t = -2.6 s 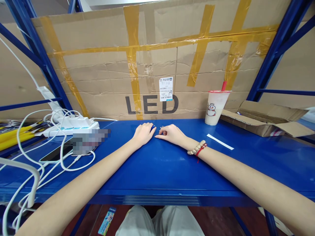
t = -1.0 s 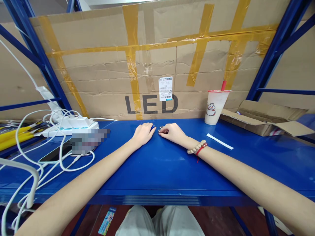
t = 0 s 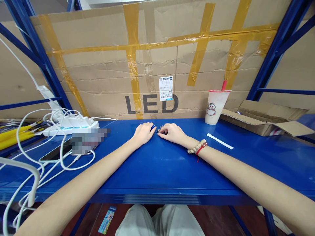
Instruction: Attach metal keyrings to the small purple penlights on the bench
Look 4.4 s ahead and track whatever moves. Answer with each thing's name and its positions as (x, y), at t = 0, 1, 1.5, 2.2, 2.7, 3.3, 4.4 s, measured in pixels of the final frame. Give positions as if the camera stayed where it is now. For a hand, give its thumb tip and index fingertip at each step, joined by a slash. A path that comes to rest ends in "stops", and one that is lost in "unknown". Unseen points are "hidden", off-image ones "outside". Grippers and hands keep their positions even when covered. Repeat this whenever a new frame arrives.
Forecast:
right hand: (159, 134)/(159, 135) (159, 125)/(158, 126) (159, 126)/(158, 128) (159, 129)/(159, 126) (163, 131)/(163, 129) (164, 131)/(165, 131) (164, 130)/(164, 133)

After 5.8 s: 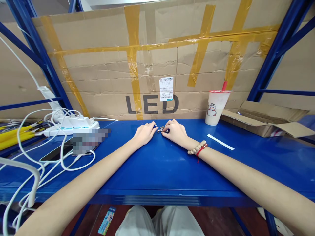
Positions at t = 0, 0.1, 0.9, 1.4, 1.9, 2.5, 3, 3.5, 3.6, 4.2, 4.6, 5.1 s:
right hand: (163, 132)/(163, 133) (161, 133)/(162, 134) (159, 133)/(160, 134) (160, 125)/(158, 126) (158, 127)/(157, 129) (163, 123)/(163, 125) (158, 133)/(156, 132) (159, 132)/(159, 133) (160, 132)/(159, 133) (162, 133)/(158, 130) (164, 133)/(158, 132) (161, 134)/(158, 132)

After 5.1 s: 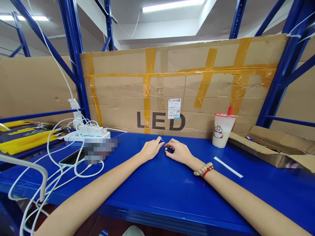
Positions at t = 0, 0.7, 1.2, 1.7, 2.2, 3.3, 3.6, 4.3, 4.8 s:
left hand: (164, 142)/(162, 143) (165, 143)/(164, 144) (165, 145)/(164, 146) (166, 146)/(165, 147) (167, 147)/(168, 146) (166, 146)/(167, 147) (166, 147)/(167, 149) (166, 147)/(168, 147) (165, 144)/(168, 143)
right hand: (168, 151)/(165, 148) (165, 151)/(166, 150) (169, 142)/(168, 142) (167, 143)/(166, 140) (167, 145)/(168, 146) (169, 144)/(167, 144) (170, 145)/(168, 146) (168, 145)/(168, 149) (168, 142)/(168, 145)

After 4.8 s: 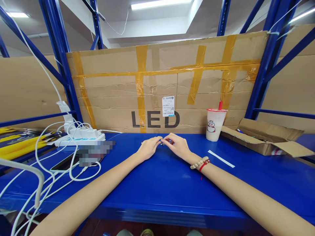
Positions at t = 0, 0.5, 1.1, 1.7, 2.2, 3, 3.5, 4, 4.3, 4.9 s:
bunch of small purple penlights: (160, 140) (160, 142) (159, 143) (159, 143) (157, 141) (154, 138) (156, 140) stops
small purple penlight: hidden hidden hidden hidden hidden hidden (170, 142) (171, 141) (172, 137) (165, 138)
left hand: (160, 141)/(164, 140) (162, 143)/(165, 143) (162, 145)/(161, 146) (162, 145)/(162, 145) (160, 143)/(160, 142) (157, 138)/(155, 139) (160, 141)/(157, 141) (158, 140)/(157, 141) (159, 140)/(158, 142) (161, 142)/(163, 141)
right hand: (163, 140)/(163, 142) (164, 141)/(164, 142) (164, 143)/(165, 144) (163, 140)/(164, 144) (168, 146)/(172, 147) (166, 146)/(171, 139) (171, 143)/(170, 142) (171, 143)/(171, 141) (172, 137)/(170, 136) (167, 136)/(162, 133)

